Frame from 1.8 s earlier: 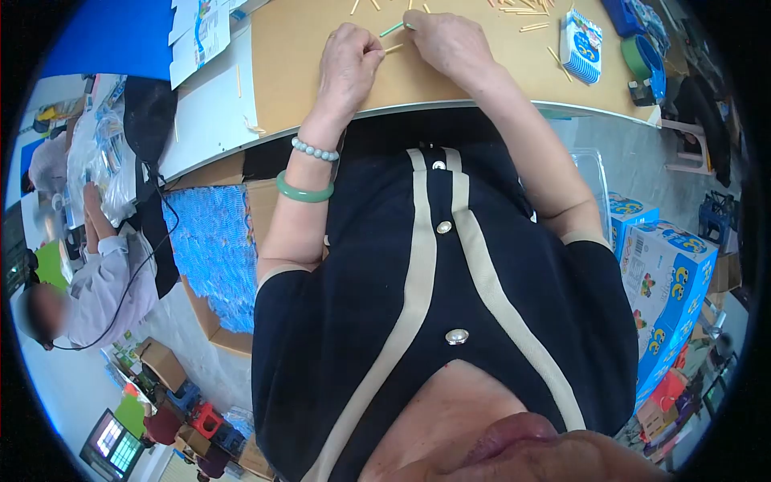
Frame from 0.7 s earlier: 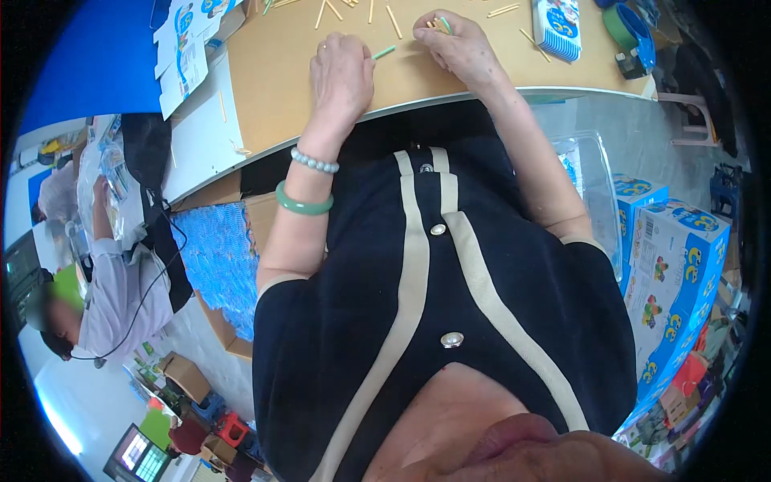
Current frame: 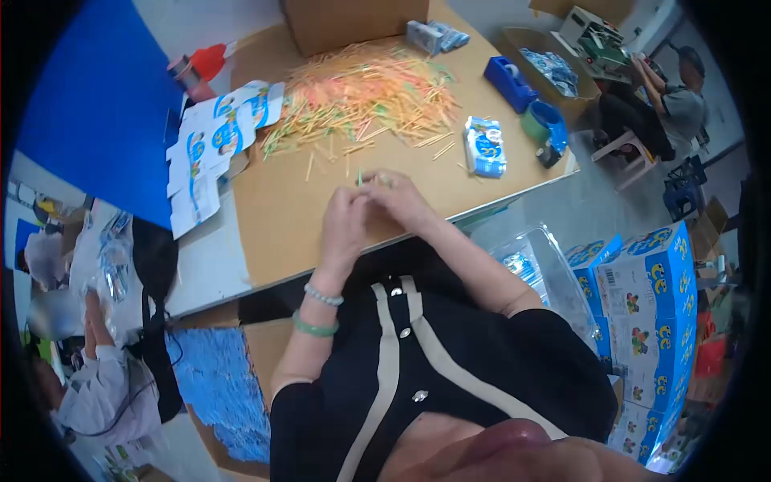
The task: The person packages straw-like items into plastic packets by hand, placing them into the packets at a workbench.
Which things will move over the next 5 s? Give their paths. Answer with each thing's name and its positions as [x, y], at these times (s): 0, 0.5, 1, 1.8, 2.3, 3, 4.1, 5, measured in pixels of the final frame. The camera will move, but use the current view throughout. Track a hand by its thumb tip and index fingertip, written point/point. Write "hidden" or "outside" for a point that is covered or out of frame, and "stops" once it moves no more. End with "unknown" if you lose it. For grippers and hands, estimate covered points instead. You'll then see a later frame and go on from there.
bunch of coloured straws: [383, 181] [388, 170] [395, 172] [513, 190] [496, 183] [390, 186] [404, 165] [412, 179]
blue and white plastic packet: [484, 143] [484, 143] [484, 143] [482, 141] [434, 148] [329, 202] [378, 213] [397, 208]
left hand: [358, 199]/[357, 200] [360, 194]/[357, 191] [381, 163]/[380, 153] [478, 133]/[461, 140] [428, 131]/[431, 135] [328, 190]/[332, 203] [381, 205]/[374, 212] [396, 203]/[391, 204]
right hand: [368, 188]/[365, 189] [377, 170]/[377, 167] [389, 178]/[389, 169] [507, 181]/[502, 177] [495, 168]/[490, 166] [381, 169]/[377, 171] [407, 144]/[409, 147] [422, 159]/[418, 163]

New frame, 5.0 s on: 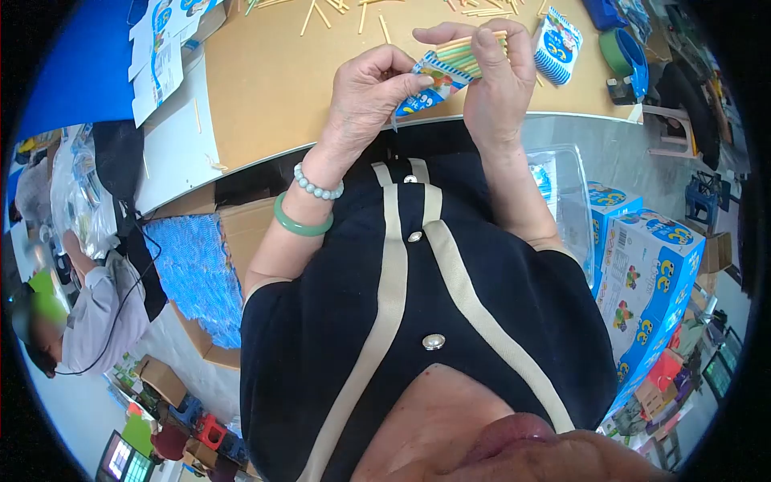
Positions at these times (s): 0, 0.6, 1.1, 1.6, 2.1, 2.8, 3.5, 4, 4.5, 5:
bunch of coloured straws: [465, 53] [433, 55] [510, 85] [564, 115] [569, 141] [572, 159] hidden hidden hidden hidden
blue and white plastic packet: [430, 87] [399, 78] [500, 94] [580, 169] [585, 208] [561, 212] [569, 260] [554, 245] [565, 233] [578, 241]
left hand: [430, 80]/[421, 78] [402, 73]/[394, 71] [459, 59]/[455, 63] [547, 98]/[538, 103] [563, 130]/[553, 125] [535, 143]/[537, 138] [569, 185]/[577, 154] [545, 171]/[555, 138] [555, 158]/[549, 146] [569, 165]/[558, 160]
right hand: [491, 29]/[480, 33] [449, 29]/[440, 39] [498, 38]/[492, 39] [583, 99]/[568, 95] [594, 128]/[578, 123] [600, 147]/[587, 138] [627, 201]/[614, 183] [601, 190]/[586, 172] [589, 158]/[576, 151] [590, 160]/[588, 158]

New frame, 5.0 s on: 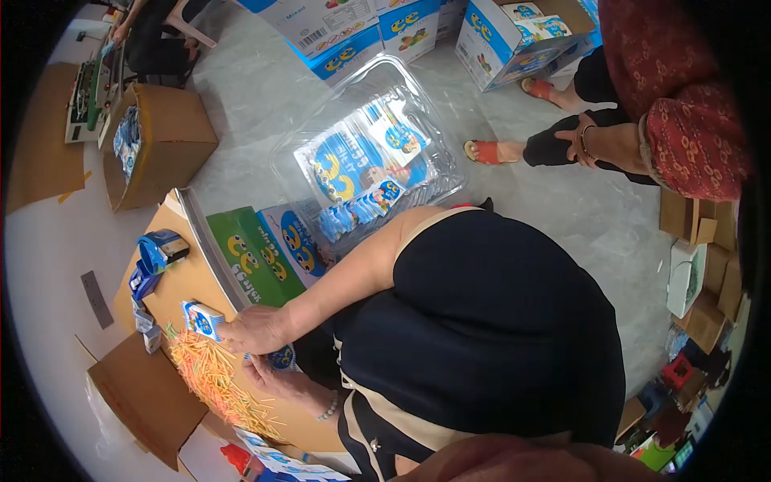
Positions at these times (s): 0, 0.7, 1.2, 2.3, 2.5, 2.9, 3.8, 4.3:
blue and white plastic packet: [277, 358] [280, 359] [271, 351] [283, 386] [285, 386] [271, 388] [267, 398] [262, 391]
left hand: [251, 353]/[255, 350] [267, 349]/[268, 339] [259, 348]/[261, 335] [271, 379]/[267, 367] [272, 376]/[265, 367] [262, 388]/[263, 382] [262, 399]/[262, 393] [257, 386]/[249, 380]
right hand: [234, 349]/[234, 335] [237, 357]/[229, 339] [229, 354]/[228, 342] [246, 388]/[244, 379] [247, 393]/[243, 384] [228, 394]/[238, 398] [244, 412]/[249, 412] [234, 397]/[240, 397]

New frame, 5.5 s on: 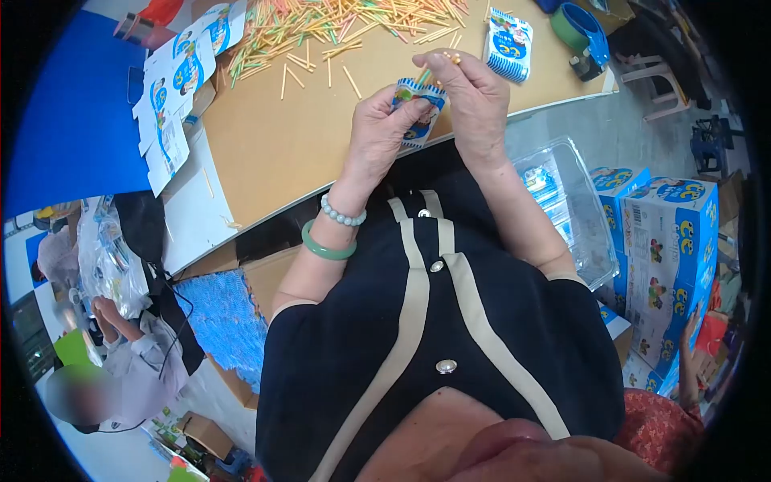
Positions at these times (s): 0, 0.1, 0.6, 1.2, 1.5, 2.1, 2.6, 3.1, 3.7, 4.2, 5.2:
bunch of coloured straws: [430, 72] [409, 70] [341, 71] hidden hidden hidden hidden hidden hidden hidden hidden
blue and white plastic packet: [417, 112] [405, 116] [343, 93] [347, 93] [372, 105] [390, 108] [379, 107] [403, 103] [493, 115] [513, 154] [527, 184]
left hand: [426, 100]/[429, 99] [415, 99]/[422, 97] [348, 80]/[356, 77] [352, 107]/[352, 91] [388, 121]/[387, 102] [401, 118]/[401, 100] [400, 117]/[397, 99] [418, 112]/[413, 91] [491, 95]/[489, 83] [500, 141]/[506, 134] [459, 113]/[451, 116]
right hand: [438, 60]/[426, 56] [408, 76]/[398, 77] [376, 6]/outside [365, 94]/[358, 72] [383, 109]/[381, 92] [408, 107]/[407, 84] [418, 118]/[418, 105] [449, 125]/[457, 110] [496, 125]/[492, 117] [475, 168]/[475, 155] [536, 174]/[545, 167]

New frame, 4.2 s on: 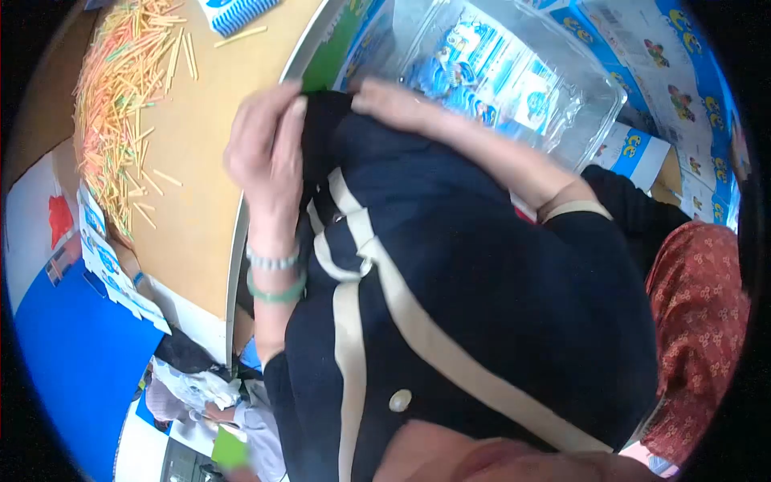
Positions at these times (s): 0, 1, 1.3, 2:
blue and white plastic packet: [371, 62] [455, 51] [453, 52] [467, 40]
left hand: [297, 102]/[294, 89] [226, 133]/[234, 132] [227, 136]/[232, 134] [366, 120]/[355, 85]
right hand: [355, 104]/[349, 87] [458, 33]/[462, 19] [455, 35]/[462, 32] [474, 23]/[472, 14]

